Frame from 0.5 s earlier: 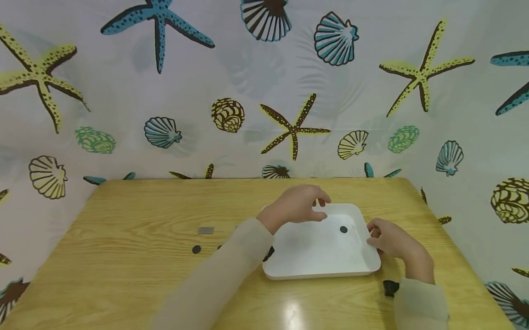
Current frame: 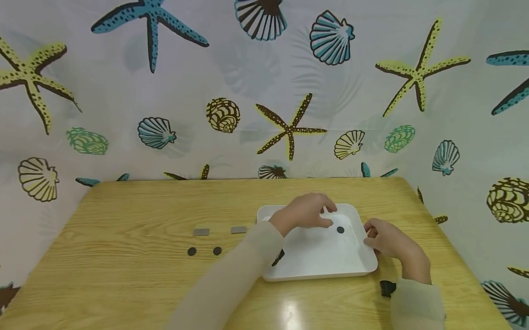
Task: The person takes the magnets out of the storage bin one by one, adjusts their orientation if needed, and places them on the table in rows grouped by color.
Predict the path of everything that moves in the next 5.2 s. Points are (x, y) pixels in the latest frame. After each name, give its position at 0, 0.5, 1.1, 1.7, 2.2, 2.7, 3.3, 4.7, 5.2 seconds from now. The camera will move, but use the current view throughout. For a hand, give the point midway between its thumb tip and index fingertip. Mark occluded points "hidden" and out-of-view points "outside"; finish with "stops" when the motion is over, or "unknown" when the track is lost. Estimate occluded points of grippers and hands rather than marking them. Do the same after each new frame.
round black magnet: (341, 230) (341, 230) (337, 237) (338, 246) (337, 240) (331, 228) (322, 219) (283, 208) (267, 207)
left hand: (313, 212) (319, 223) (319, 232) (316, 239) (314, 234) (310, 224) (302, 216) (266, 207) (250, 207)

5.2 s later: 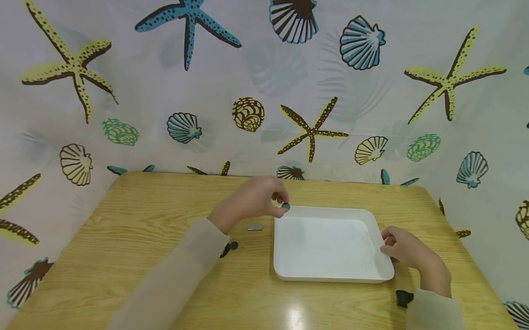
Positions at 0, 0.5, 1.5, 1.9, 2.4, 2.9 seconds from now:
round black magnet: (286, 206) (274, 208) (260, 233) (260, 239) (258, 244) (258, 245)
left hand: (270, 204) (259, 206) (246, 229) (245, 233) (244, 237) (246, 230)

